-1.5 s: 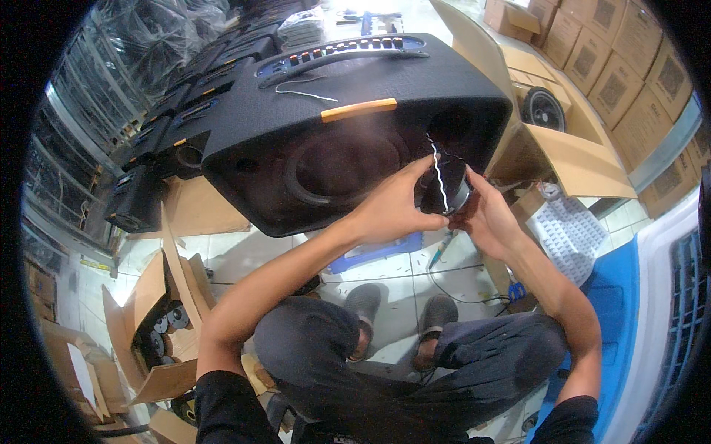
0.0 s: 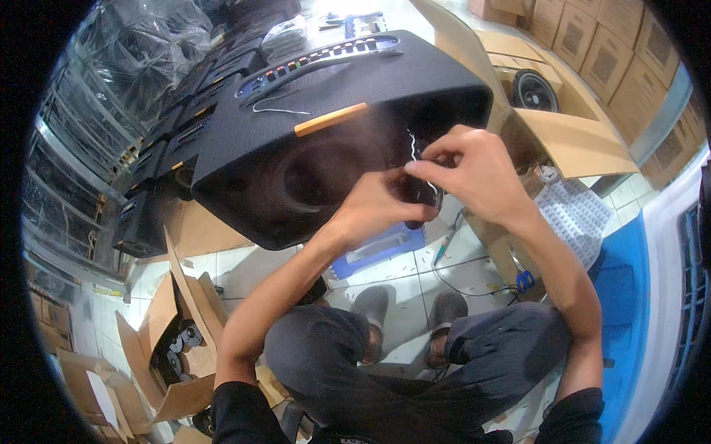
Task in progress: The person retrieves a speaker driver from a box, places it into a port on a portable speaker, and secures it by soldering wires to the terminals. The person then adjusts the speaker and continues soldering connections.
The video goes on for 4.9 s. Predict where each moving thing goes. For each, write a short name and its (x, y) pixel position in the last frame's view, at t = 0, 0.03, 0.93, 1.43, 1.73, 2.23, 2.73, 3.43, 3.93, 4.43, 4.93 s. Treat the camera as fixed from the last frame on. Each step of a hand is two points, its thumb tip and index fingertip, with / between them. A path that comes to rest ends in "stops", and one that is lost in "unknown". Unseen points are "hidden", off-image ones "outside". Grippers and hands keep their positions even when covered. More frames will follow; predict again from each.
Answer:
small round black tweeter driver: (422, 195) (420, 196) (414, 182) (410, 178) (410, 182) (412, 181) (413, 197) (382, 181) (392, 179) (414, 185) (423, 169)
twisted white speaker wire: (414, 155) (414, 155) (436, 143) (436, 144) (428, 143) (428, 140) (425, 134) stops
left hand: (431, 216)/(424, 190) (432, 215)/(423, 194) (423, 202)/(402, 173) (421, 199)/(394, 169) (420, 205)/(396, 169) (420, 201)/(405, 175) (401, 191)/(412, 181) (328, 151)/(398, 170) (347, 149)/(399, 169) (392, 163)/(415, 177) (433, 165)/(394, 164)
right hand: (420, 167)/(434, 157) (417, 170)/(431, 159) (444, 155)/(445, 163) (443, 161)/(446, 168) (446, 176)/(440, 162) (448, 191)/(437, 177) (468, 150)/(458, 135) (432, 176)/(430, 179) (439, 170)/(434, 175) (457, 165)/(456, 165) (462, 188)/(464, 161)

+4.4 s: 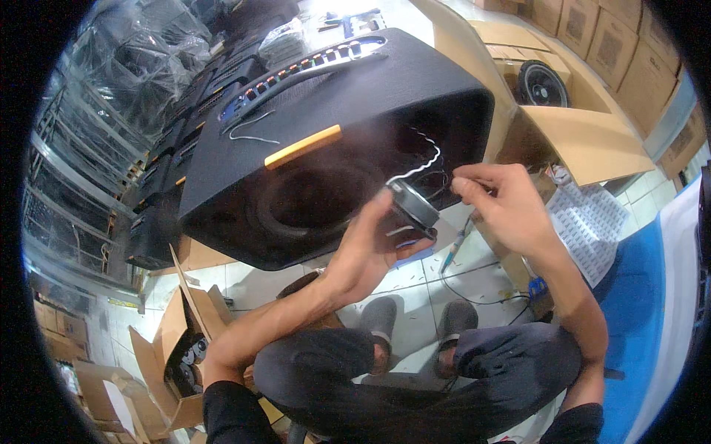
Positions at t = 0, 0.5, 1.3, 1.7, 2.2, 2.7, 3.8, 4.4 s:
small round black tweeter driver: (410, 209) (418, 191) (430, 173) (438, 159) (438, 145) (436, 142) (438, 132) (438, 134)
twisted white speaker wire: (429, 162) (429, 162) (422, 145) (413, 133) hidden hidden hidden hidden
left hand: (382, 189)/(412, 198) (427, 190)/(389, 184) (435, 159)/(427, 169) (421, 142)/(429, 147) (456, 155)/(410, 158) (455, 155)/(399, 152) (405, 168)/(420, 88) (413, 172)/(421, 91)
right hand: (456, 186)/(456, 183) (461, 212)/(464, 179) (452, 134)/(435, 149) (462, 166)/(461, 141) (473, 145)/(469, 135) (466, 140)/(469, 131) (466, 133)/(461, 124) (463, 132)/(463, 124)

